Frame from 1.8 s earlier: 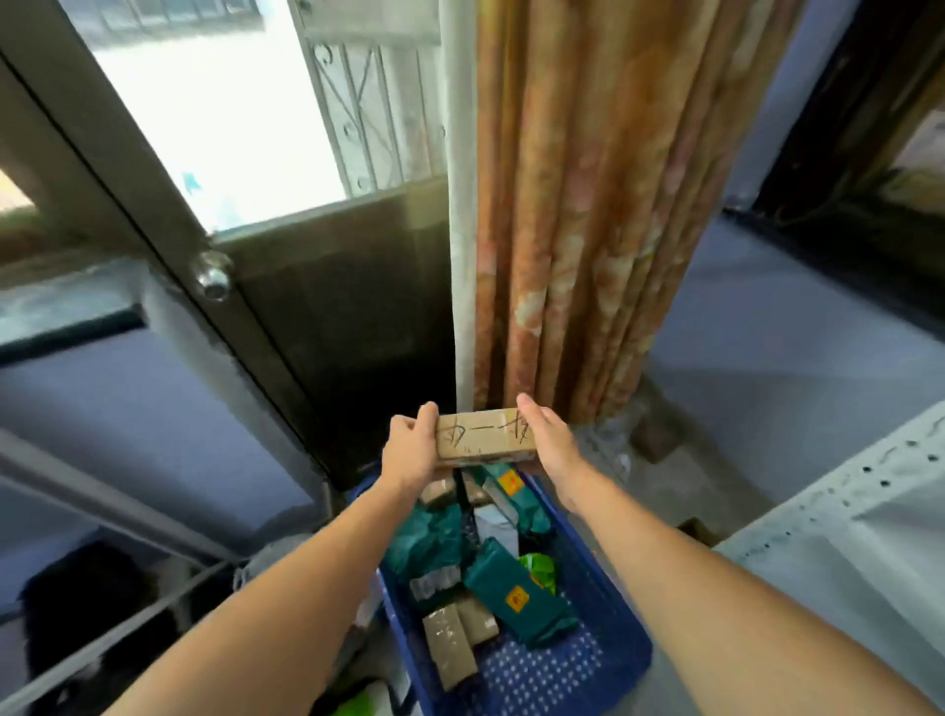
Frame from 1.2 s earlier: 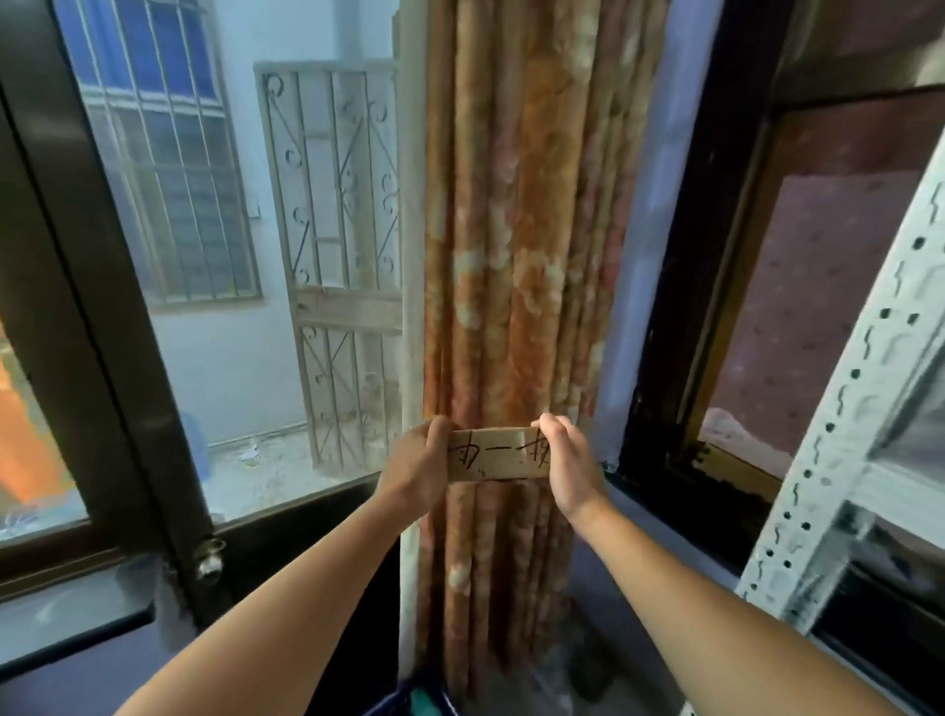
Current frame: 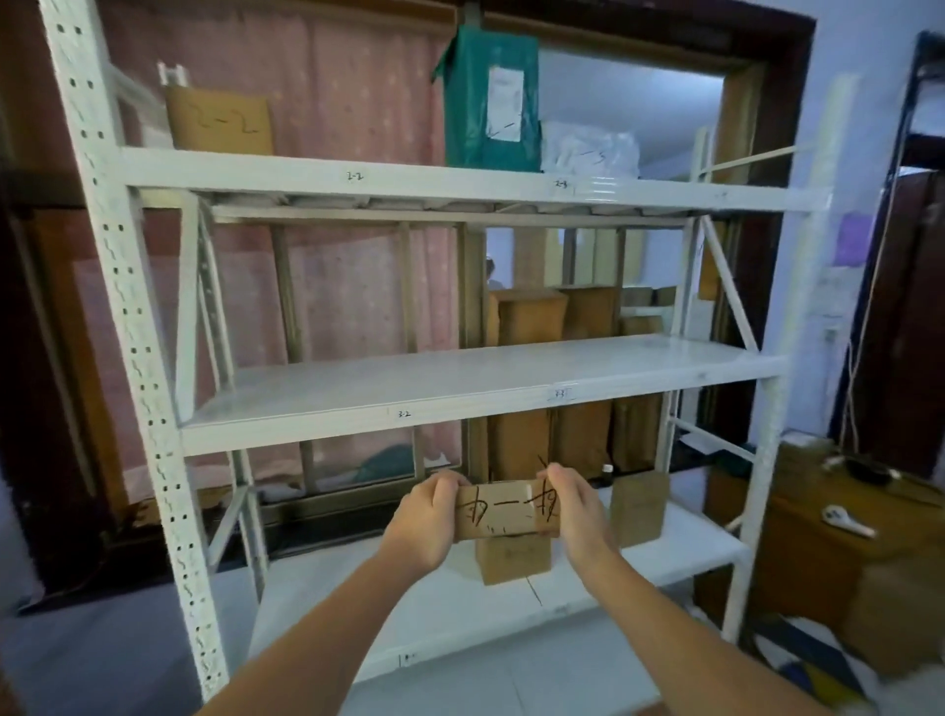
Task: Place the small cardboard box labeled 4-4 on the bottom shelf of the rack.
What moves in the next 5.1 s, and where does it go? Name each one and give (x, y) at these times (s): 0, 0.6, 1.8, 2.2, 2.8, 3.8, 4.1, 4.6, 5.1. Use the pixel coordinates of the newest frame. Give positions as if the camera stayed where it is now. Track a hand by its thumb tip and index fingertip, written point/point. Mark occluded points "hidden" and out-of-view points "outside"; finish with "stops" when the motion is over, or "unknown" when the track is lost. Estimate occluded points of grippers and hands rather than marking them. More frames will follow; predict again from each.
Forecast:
small taped cardboard box marked 4-4: (506, 508) (600, 493) (642, 473) (687, 487) (722, 506) (713, 496) (711, 510) (700, 520) (690, 514)
left hand: (453, 473)/(476, 492) (547, 456)/(566, 470) (633, 473)/(614, 440) (671, 487)/(659, 446) (712, 506)/(688, 472) (702, 488)/(689, 487) (691, 511)/(694, 519) (692, 522)/(696, 522) (687, 510)/(686, 518)
right hand: (550, 466)/(532, 487) (642, 455)/(629, 445) (670, 478)/(673, 458) (711, 498)/(718, 475) (743, 512)/(742, 495) (726, 498)/(726, 497) (721, 497)/(724, 513) (719, 526)/(722, 530) (706, 516)/(707, 521)

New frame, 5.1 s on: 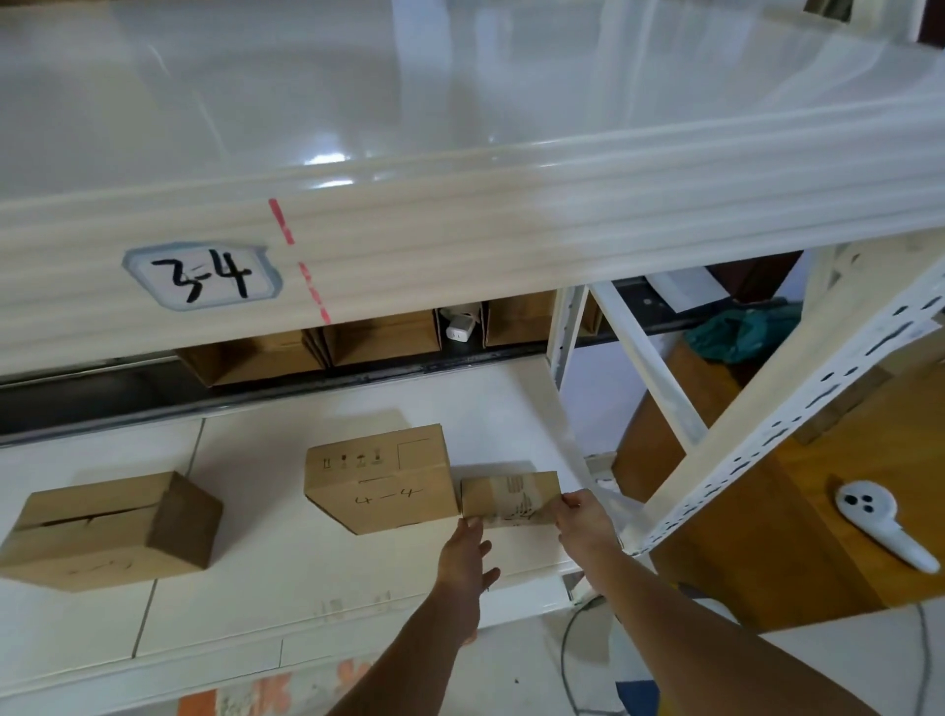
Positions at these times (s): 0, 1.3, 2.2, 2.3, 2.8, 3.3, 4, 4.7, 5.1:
left hand: (484, 513)/(484, 520) (392, 649)/(362, 592) outside outside unknown
right hand: (551, 498)/(552, 506) (563, 661)/(589, 587) outside outside unknown

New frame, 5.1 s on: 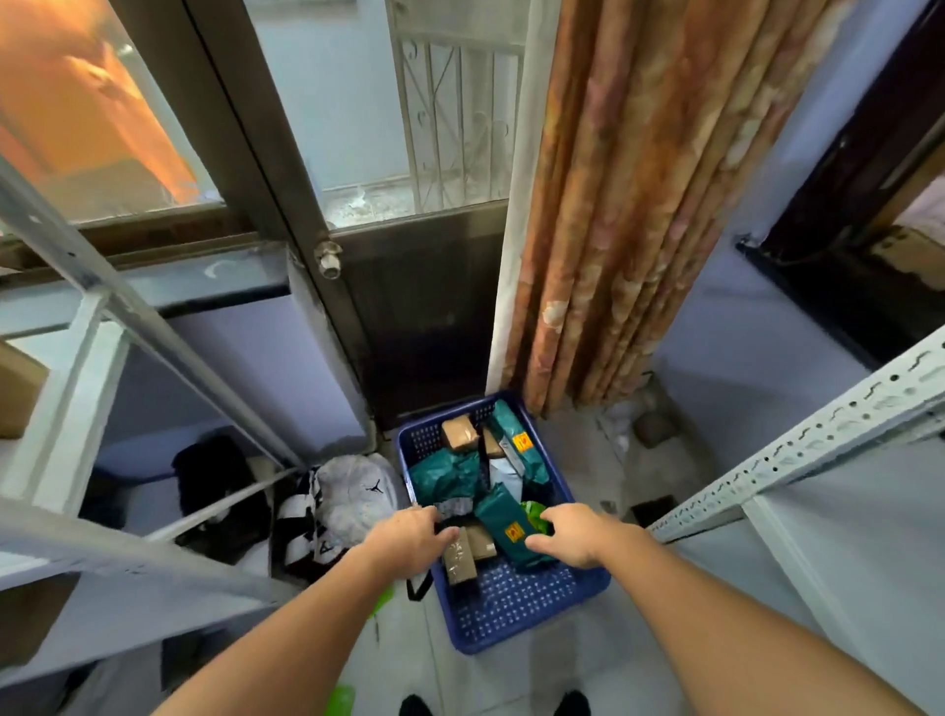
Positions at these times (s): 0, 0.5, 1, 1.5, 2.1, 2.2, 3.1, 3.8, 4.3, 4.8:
small cardboard box with white 4-4 shipping label: (459, 555) (459, 555) (460, 562) (473, 563) (495, 412) (500, 362) outside hidden hidden hidden
left hand: (457, 527)/(433, 529) (472, 532)/(456, 523) (465, 532)/(456, 530) (475, 536)/(456, 533) (466, 379)/(471, 411) (466, 322)/(471, 365) outside unknown
right hand: (525, 537)/(545, 521) (514, 544)/(528, 529) (474, 560)/(488, 561) (486, 547)/(483, 562) (520, 381)/(517, 394) (528, 325)/(523, 339) outside unknown

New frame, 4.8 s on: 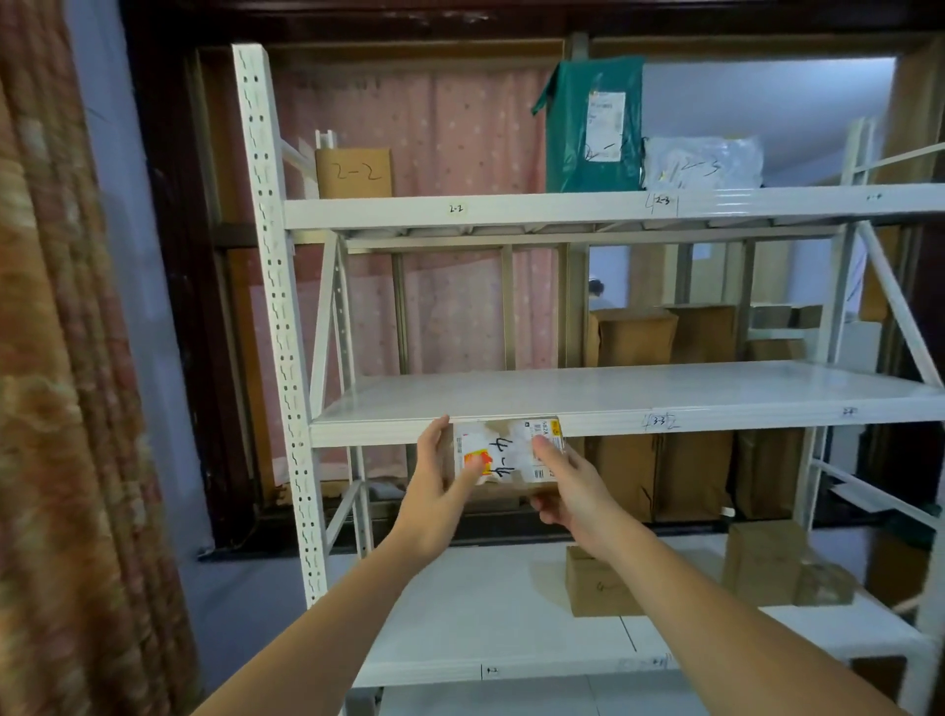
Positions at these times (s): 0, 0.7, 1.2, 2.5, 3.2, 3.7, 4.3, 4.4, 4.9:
small cardboard box with white 4-4 shipping label: (505, 459) (643, 489) (795, 549) (775, 586) (722, 594) (720, 582) (714, 572) stops
left hand: (485, 457)/(454, 416) (635, 488)/(629, 498) (773, 533)/(782, 559) (773, 585)/(770, 594) (736, 624)/(719, 611) (712, 569)/(708, 590) (707, 553)/(698, 580) (704, 554)/(695, 580) (700, 562)/(694, 586)
right hand: (533, 441)/(523, 449) (675, 473)/(654, 490) (831, 545)/(809, 558) (799, 582)/(786, 591) (738, 593)/(735, 593) (726, 577)/(731, 597) (718, 567)/(723, 590) (719, 566)/(721, 588) (746, 590)/(757, 606)

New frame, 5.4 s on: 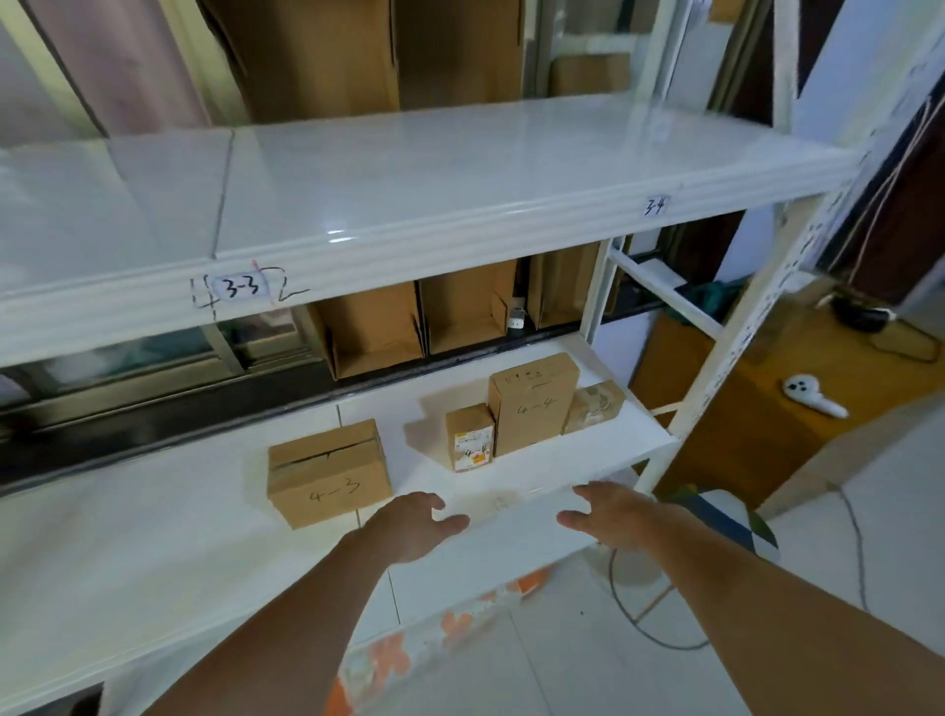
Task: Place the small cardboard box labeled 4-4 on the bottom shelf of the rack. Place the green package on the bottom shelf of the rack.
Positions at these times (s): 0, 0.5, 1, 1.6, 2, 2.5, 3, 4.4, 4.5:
left hand: (468, 513)/(442, 505) (495, 650)/(451, 613) outside unknown
right hand: (559, 508)/(576, 484) (636, 652)/(643, 594) outside/(543, 684) outside unknown

